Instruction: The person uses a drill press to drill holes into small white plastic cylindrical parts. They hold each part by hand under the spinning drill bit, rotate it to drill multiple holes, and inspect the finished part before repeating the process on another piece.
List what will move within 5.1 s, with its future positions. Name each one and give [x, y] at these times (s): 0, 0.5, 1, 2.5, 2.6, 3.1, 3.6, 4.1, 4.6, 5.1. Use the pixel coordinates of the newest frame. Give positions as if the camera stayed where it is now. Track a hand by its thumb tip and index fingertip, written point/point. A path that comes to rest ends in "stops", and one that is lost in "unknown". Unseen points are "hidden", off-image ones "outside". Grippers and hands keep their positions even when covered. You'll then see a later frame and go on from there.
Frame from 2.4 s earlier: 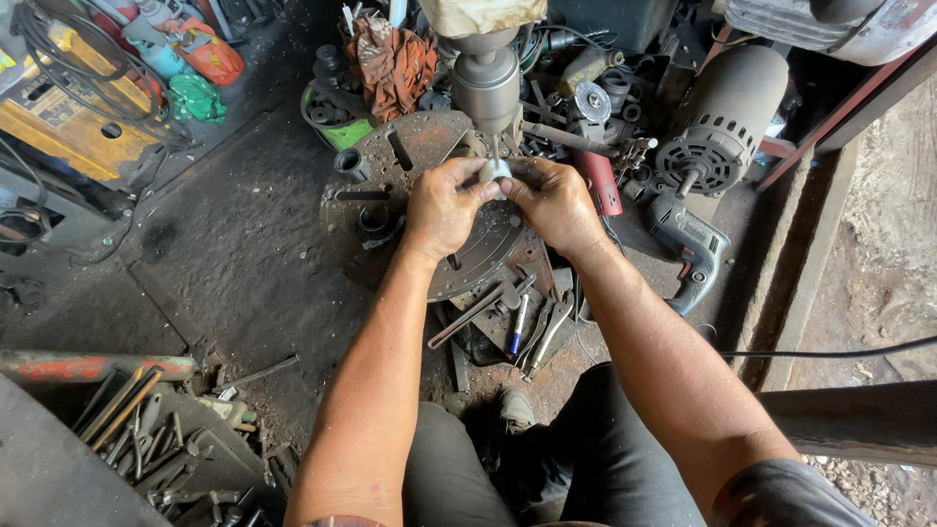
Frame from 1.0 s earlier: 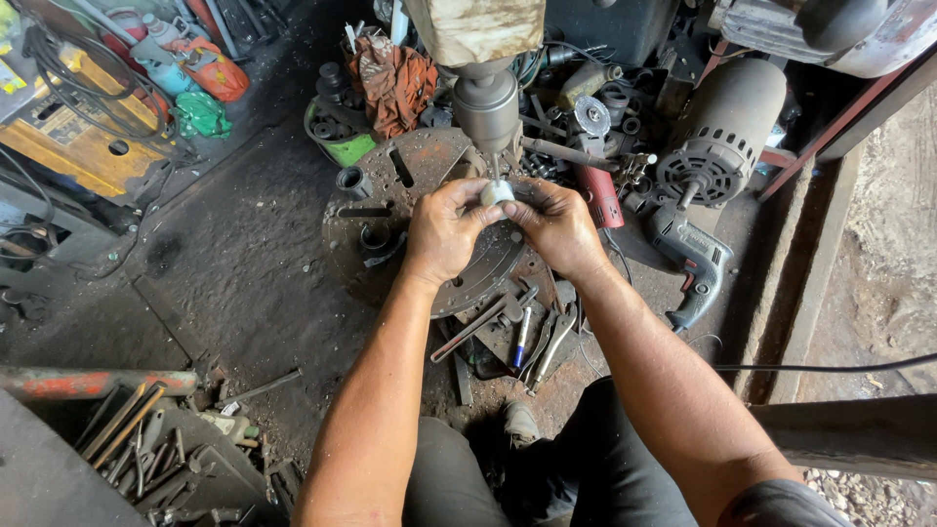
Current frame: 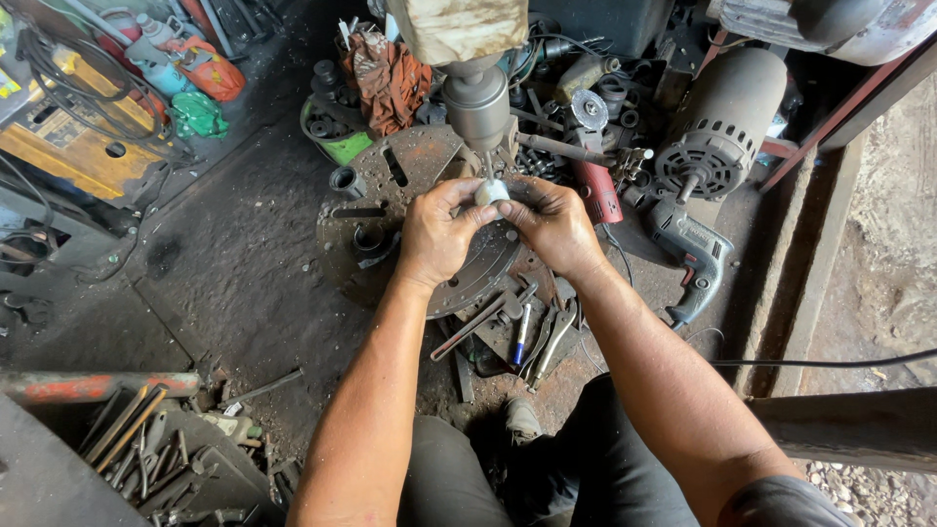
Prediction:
white plastic bushing: [492, 192] [492, 191] [490, 191] [529, 303] [533, 303] [514, 303] [517, 286] [517, 259] [496, 221] [516, 219]
left hand: [503, 208]/[491, 189] [505, 207]/[493, 188] [502, 207]/[490, 186] [515, 298]/[523, 300] [507, 303]/[522, 309] [524, 328]/[506, 284] [517, 312]/[497, 272] [513, 281]/[505, 246] [495, 241]/[489, 207] [511, 248]/[504, 226]
right hand: [495, 198]/[498, 194] [496, 197]/[500, 194] [495, 197]/[499, 195] [538, 310]/[527, 276] [551, 299]/[529, 273] [561, 294]/[534, 265] [525, 305]/[525, 263] [504, 283]/[511, 241] [499, 231]/[511, 220] [499, 247]/[523, 226]

